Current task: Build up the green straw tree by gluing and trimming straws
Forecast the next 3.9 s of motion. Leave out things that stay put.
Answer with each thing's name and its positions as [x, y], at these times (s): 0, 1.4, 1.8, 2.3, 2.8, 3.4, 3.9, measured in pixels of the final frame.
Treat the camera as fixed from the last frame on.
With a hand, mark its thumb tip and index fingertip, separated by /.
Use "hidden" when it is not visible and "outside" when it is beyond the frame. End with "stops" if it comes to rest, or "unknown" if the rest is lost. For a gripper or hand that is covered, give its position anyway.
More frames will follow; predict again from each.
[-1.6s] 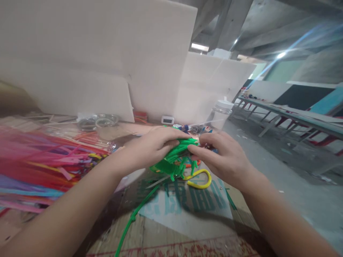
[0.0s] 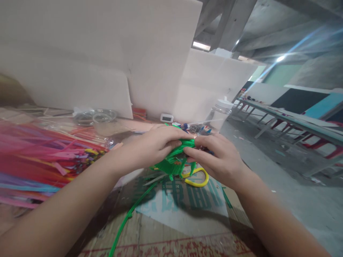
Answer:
left hand: [183, 143]/[196, 140] [182, 143]/[195, 143] [183, 143]/[194, 141] [180, 141]/[194, 138] [181, 141]/[195, 139] [181, 142]/[194, 140] [176, 137]/[190, 132]
right hand: [190, 155]/[187, 153] [190, 154]/[185, 153] [191, 154]/[186, 152] [188, 157]/[185, 151] [190, 154]/[185, 153] [190, 154]/[185, 153] [198, 151]/[194, 143]

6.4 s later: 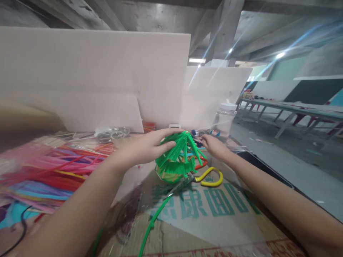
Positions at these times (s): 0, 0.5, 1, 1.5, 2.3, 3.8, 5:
green straw tree: [176, 157] [182, 158] [182, 159] [183, 160] [183, 159] [185, 162] [185, 162]
small metal snips: hidden [204, 144] [199, 150] [195, 152] [207, 146] [210, 147] [210, 147]
left hand: [178, 143]/[183, 131] [185, 145]/[193, 135] [184, 147]/[193, 136] [186, 147]/[196, 138] [185, 148]/[197, 139] [185, 150]/[199, 141] [185, 150]/[200, 142]
right hand: [202, 139]/[200, 141] [206, 142]/[198, 138] [203, 149]/[196, 145] [202, 152]/[199, 150] [205, 150]/[199, 149] [207, 151]/[199, 150] [208, 152]/[200, 151]

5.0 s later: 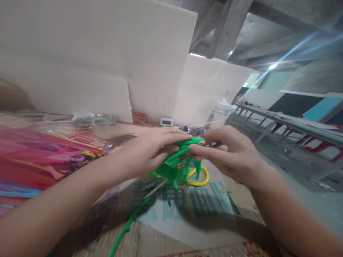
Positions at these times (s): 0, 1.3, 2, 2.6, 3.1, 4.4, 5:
right hand: [200, 152]/[192, 150] [195, 154]/[189, 150] [197, 154]/[187, 153] [194, 156]/[187, 153] stops

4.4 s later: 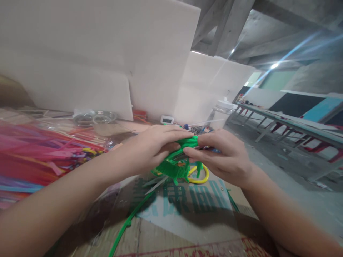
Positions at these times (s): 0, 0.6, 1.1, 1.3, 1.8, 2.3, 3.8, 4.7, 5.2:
green straw tree: [175, 159] [175, 160] [169, 154] [165, 147] [162, 148] [172, 152] [176, 153] stops
small metal snips: hidden hidden [199, 147] [204, 126] [197, 129] [187, 148] stops
left hand: [179, 145]/[197, 138] [179, 145]/[198, 139] [172, 137]/[185, 128] [163, 127]/[171, 118] [165, 139]/[165, 121] [173, 156]/[182, 129] [175, 159]/[187, 130] stops
right hand: [193, 153]/[188, 154] [192, 155]/[187, 153] [208, 149]/[199, 139] [210, 128]/[201, 119] [199, 131]/[192, 124] [200, 148]/[191, 143] [203, 148]/[192, 146] stops

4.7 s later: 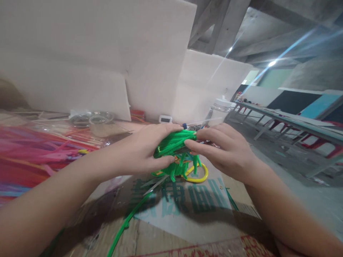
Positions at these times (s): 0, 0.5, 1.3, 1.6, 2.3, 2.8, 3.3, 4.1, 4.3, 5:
small metal snips: [185, 149] [184, 150] [185, 150] [184, 150] [186, 149] [190, 146] [191, 146] [199, 139] [196, 143] [188, 149]
left hand: [173, 159]/[185, 129] [173, 160]/[185, 130] [174, 159]/[186, 130] [173, 160]/[185, 130] [174, 160]/[185, 130] [172, 159]/[185, 130] [174, 160]/[185, 131] [173, 154]/[182, 128] [172, 146]/[185, 128] [172, 147]/[186, 130]
right hand: [199, 148]/[189, 146] [198, 148]/[189, 145] [200, 148]/[189, 146] [200, 148]/[190, 146] [200, 148]/[192, 144] [204, 146]/[196, 142] [205, 144]/[196, 142] [207, 142]/[199, 135] [204, 144]/[197, 138] [201, 146]/[190, 145]

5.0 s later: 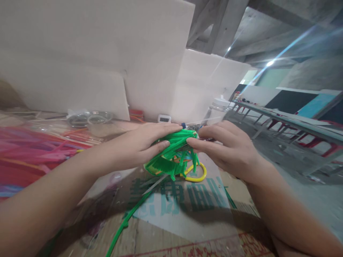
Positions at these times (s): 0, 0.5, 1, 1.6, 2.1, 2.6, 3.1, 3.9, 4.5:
green straw tree: [169, 153] [171, 154] [170, 154] [169, 152] [160, 148] [142, 141] [132, 142] stops
scissors with red and yellow handles: [182, 173] [182, 173] [182, 173] [182, 173] [182, 173] [175, 172] [171, 175] [188, 160] [187, 162]
long green fuzzy straw: [125, 221] [125, 221] [125, 221] [125, 221] [125, 221] [125, 221] [125, 221] [121, 219] [134, 181]
small metal snips: [186, 148] hidden hidden [184, 150] [189, 130] hidden hidden hidden hidden
left hand: [170, 146]/[185, 130] [171, 147]/[185, 130] [171, 146]/[184, 130] [171, 142]/[181, 127] [166, 133]/[163, 121] [151, 126]/[149, 116] [124, 127]/[119, 113] [132, 210]/[124, 207] [114, 182]/[117, 188]
right hand: [199, 145]/[189, 144] [199, 147]/[190, 145] [199, 148]/[189, 145] [196, 149]/[188, 145] [194, 135]/[186, 132] [181, 156]/[177, 153] [167, 178]/[164, 175] [175, 162]/[173, 158] [157, 192]/[151, 204]

